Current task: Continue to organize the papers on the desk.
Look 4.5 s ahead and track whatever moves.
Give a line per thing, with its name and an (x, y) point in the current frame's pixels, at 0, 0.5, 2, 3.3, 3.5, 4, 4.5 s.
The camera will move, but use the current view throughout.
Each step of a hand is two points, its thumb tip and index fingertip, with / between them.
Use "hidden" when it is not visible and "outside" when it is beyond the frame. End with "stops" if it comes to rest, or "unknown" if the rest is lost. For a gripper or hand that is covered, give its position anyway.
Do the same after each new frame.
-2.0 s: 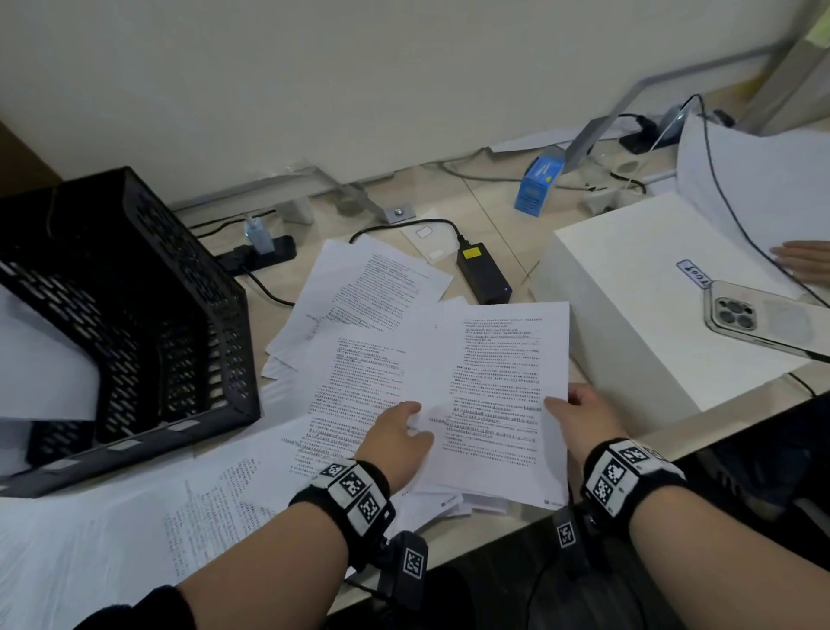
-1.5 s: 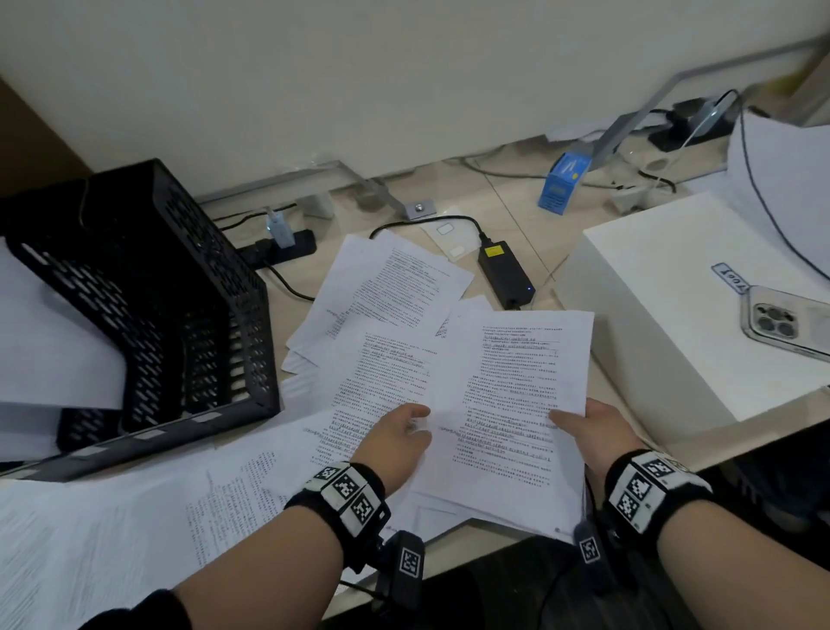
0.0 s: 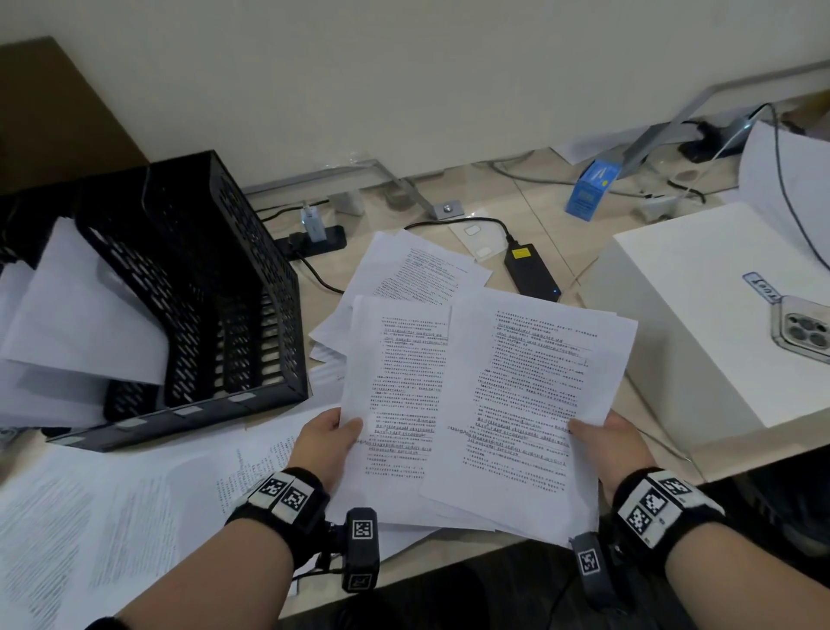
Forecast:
stack of printed papers: (525, 409) (514, 386) (517, 388) (533, 388) (530, 383) (539, 401) (571, 375)
printed sheet: (399, 405) (411, 366) hidden hidden hidden hidden hidden
printed sheet: hidden hidden (371, 287) (410, 272) (389, 241) (466, 352) hidden
left hand: (356, 422)/(367, 421) (371, 396)/(381, 395) (436, 378)/(457, 358) (354, 293)/(362, 301) (330, 256)/(339, 259) (394, 356)/(406, 362) (409, 419)/(410, 402)
right hand: (567, 423)/(561, 411) (562, 400)/(552, 383) (541, 366)/(529, 378) (563, 408)/(564, 400) (568, 403)/(565, 395) (565, 382)/(551, 400) (605, 391)/(609, 391)

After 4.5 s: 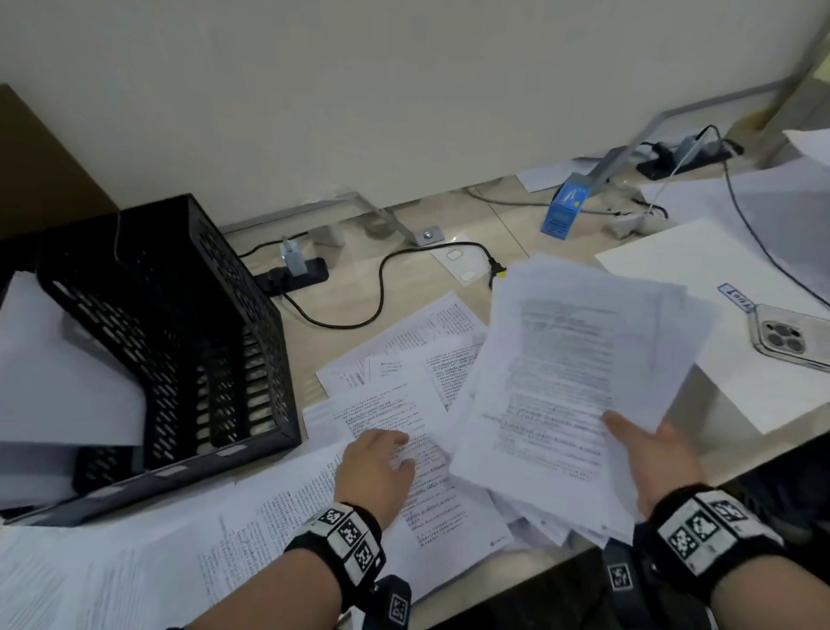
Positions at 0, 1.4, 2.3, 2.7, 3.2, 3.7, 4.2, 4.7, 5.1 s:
stack of printed papers: (571, 396) (535, 451) (527, 440) (506, 455) (346, 436) (369, 455) (409, 464) (455, 422) (502, 389)
printed sheet: (415, 474) (446, 407) hidden hidden hidden hidden hidden hidden hidden
printed sheet: hidden hidden hidden hidden (487, 418) (481, 362) (416, 455) hidden hidden
printed sheet: (266, 526) (266, 526) (266, 526) (266, 526) hidden hidden hidden hidden (272, 565)
left hand: (411, 455)/(409, 436) (498, 494)/(504, 453) (493, 488)/(470, 441) (454, 471)/(449, 451) (303, 468)/(317, 451) (316, 492)/(324, 463) (366, 496)/(368, 479) (400, 446)/(403, 432) (415, 571)/(363, 486)
right hand: (606, 411)/(610, 409) (559, 434)/(553, 440) (560, 444)/(554, 434) (541, 445)/(528, 428) (520, 507)/(504, 464) (535, 403)/(525, 404) (442, 535)/(436, 529) (509, 460)/(500, 439) (547, 430)/(540, 417)

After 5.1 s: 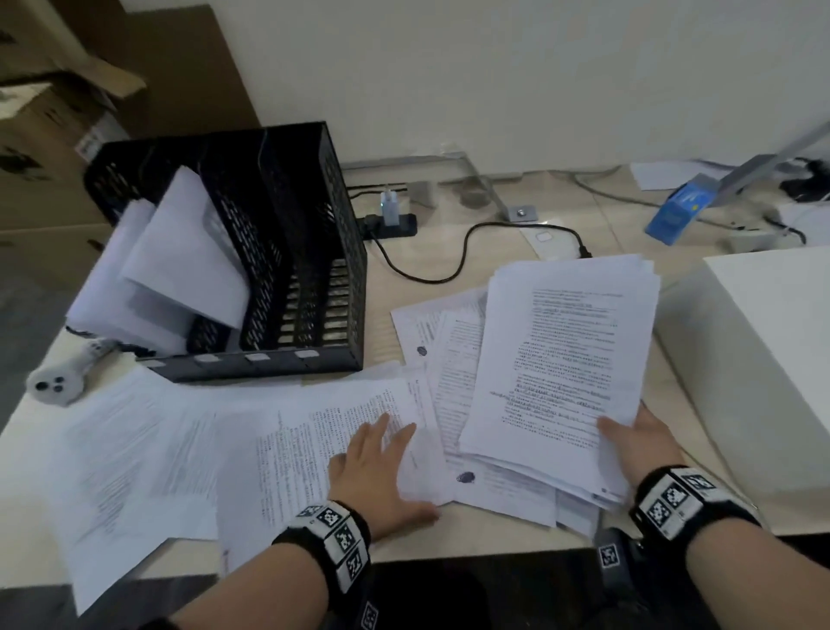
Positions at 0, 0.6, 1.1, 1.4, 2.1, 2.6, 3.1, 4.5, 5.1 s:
stack of printed papers: (564, 370) (574, 369) (590, 380) (590, 375) (597, 370) (578, 375) (579, 392) (611, 381) (582, 407)
printed sheet: (318, 461) (336, 449) (450, 401) (442, 406) (439, 342) (573, 370) hidden hidden hidden
printed sheet: hidden hidden (344, 438) (344, 438) (344, 438) (344, 438) (344, 438) (593, 330) (576, 383)
left hand: (440, 504)/(409, 421) (407, 446)/(399, 466) (460, 420)/(426, 372) (430, 447)/(388, 382) (446, 420)/(461, 390) (563, 462)/(595, 431) (457, 448)/(485, 388) (578, 425)/(640, 391) (549, 480)/(554, 486)
right hand: (601, 421)/(598, 407) (607, 419)/(602, 402) (621, 432)/(615, 415) (618, 426)/(613, 411) (618, 419)/(617, 408) (628, 402)/(601, 418) (618, 446)/(611, 444) (622, 437)/(612, 430) (624, 429)/(609, 442)

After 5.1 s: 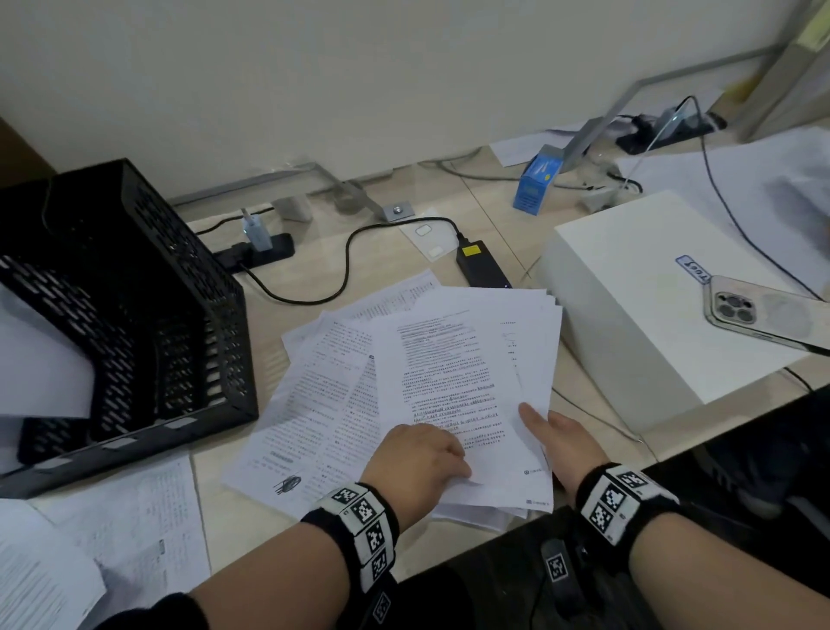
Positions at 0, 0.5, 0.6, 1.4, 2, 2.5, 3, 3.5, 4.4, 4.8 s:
stack of printed papers: (480, 396) (528, 340) (537, 315) (380, 386) (231, 445) (154, 457) (150, 468) (135, 509) (290, 445) (281, 411)
printed sheet: (39, 572) (39, 572) (39, 572) (39, 572) outside outside outside (56, 557) hidden hidden
left hand: (461, 479)/(468, 483) (399, 455)/(368, 418) (398, 445)/(371, 418) (320, 407)/(324, 384) (79, 610)/(52, 584) outside outside outside/(163, 562) (164, 491)/(81, 432) (158, 376)/(161, 378)
right hand: (520, 406)/(512, 422) (579, 382)/(569, 376) (587, 368)/(576, 360) (421, 417)/(419, 401) (274, 460)/(276, 455) (180, 481)/(202, 470) (191, 484)/(201, 471) (174, 478)/(172, 514) (332, 435)/(333, 435) (363, 388)/(351, 365)

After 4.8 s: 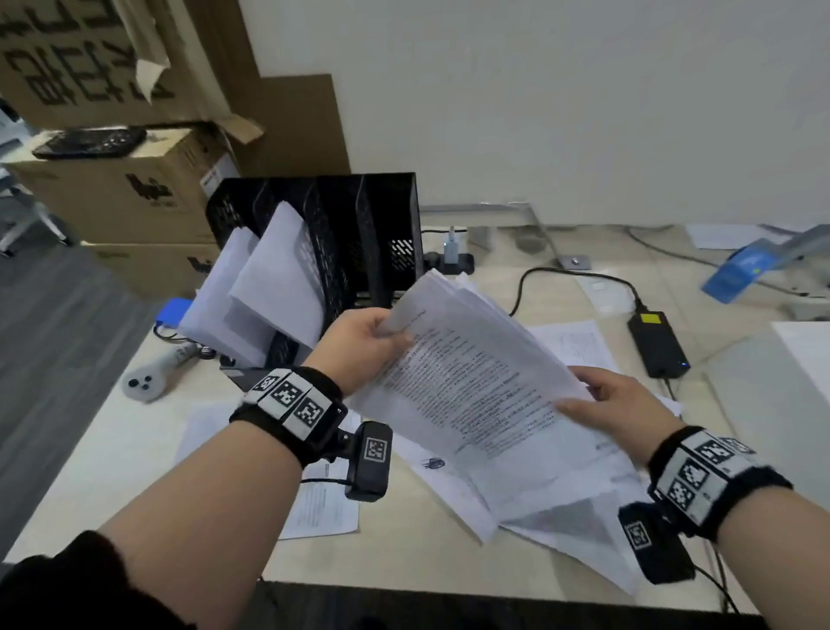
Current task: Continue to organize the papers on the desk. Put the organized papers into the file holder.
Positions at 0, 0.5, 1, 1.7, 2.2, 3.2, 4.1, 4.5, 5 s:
stack of printed papers: (486, 396) (501, 356) (494, 401) (520, 390) (418, 390) (365, 249) (352, 276) (352, 268) (340, 271)
left hand: (411, 336)/(414, 337) (405, 358)/(404, 346) (425, 423)/(418, 397) (437, 368)/(443, 378) (372, 287)/(384, 298) (355, 347)/(372, 334) (348, 334)/(357, 311) (361, 349)/(371, 327) (361, 360)/(366, 345)
right hand: (555, 404)/(547, 381) (602, 381)/(604, 370) (574, 424)/(571, 415) (594, 397)/(616, 358) (459, 325)/(444, 350) (387, 267)/(390, 263) (359, 313)/(366, 314) (363, 310)/(371, 315) (357, 322)/(359, 292)

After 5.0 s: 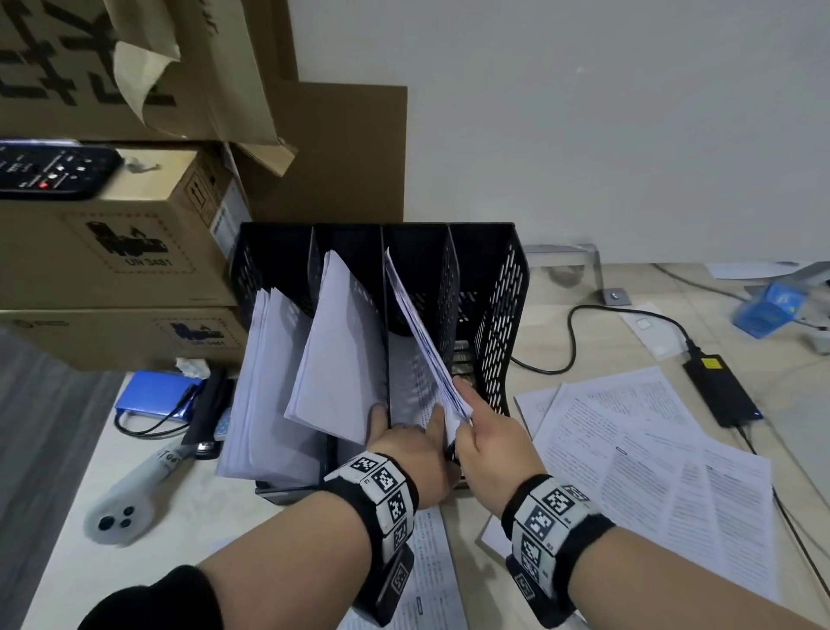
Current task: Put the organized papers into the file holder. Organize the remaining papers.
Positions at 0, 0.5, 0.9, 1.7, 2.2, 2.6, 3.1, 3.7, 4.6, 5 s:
stack of printed papers: (423, 348) (412, 362) stops
two-column printed papers with logo: (421, 578) (421, 578) outside outside outside (801, 594) (767, 592) (693, 546) (709, 539) (780, 519)
two-column printed sheet with logo: (603, 461) (603, 461) (603, 461) (603, 461) (617, 439) (629, 422) (624, 426) (558, 396) hidden hidden
left hand: (453, 458)/(436, 426) (404, 488)/(408, 493) (394, 608)/(352, 517) (465, 580)/(453, 549) (603, 473)/(610, 467) (597, 496)/(574, 475) (597, 537)/(592, 529) (547, 517)/(545, 524) (554, 534)/(561, 524) (595, 493)/(600, 485)
right hand: (460, 419)/(449, 374) (489, 465)/(499, 482) (519, 555)/(538, 546) (651, 568)/(635, 530) (761, 526)/(719, 568) (740, 576)/(749, 596) (717, 585)/(721, 600) (756, 581)/(751, 546) (803, 581)/(788, 558) (811, 567)/(792, 554)

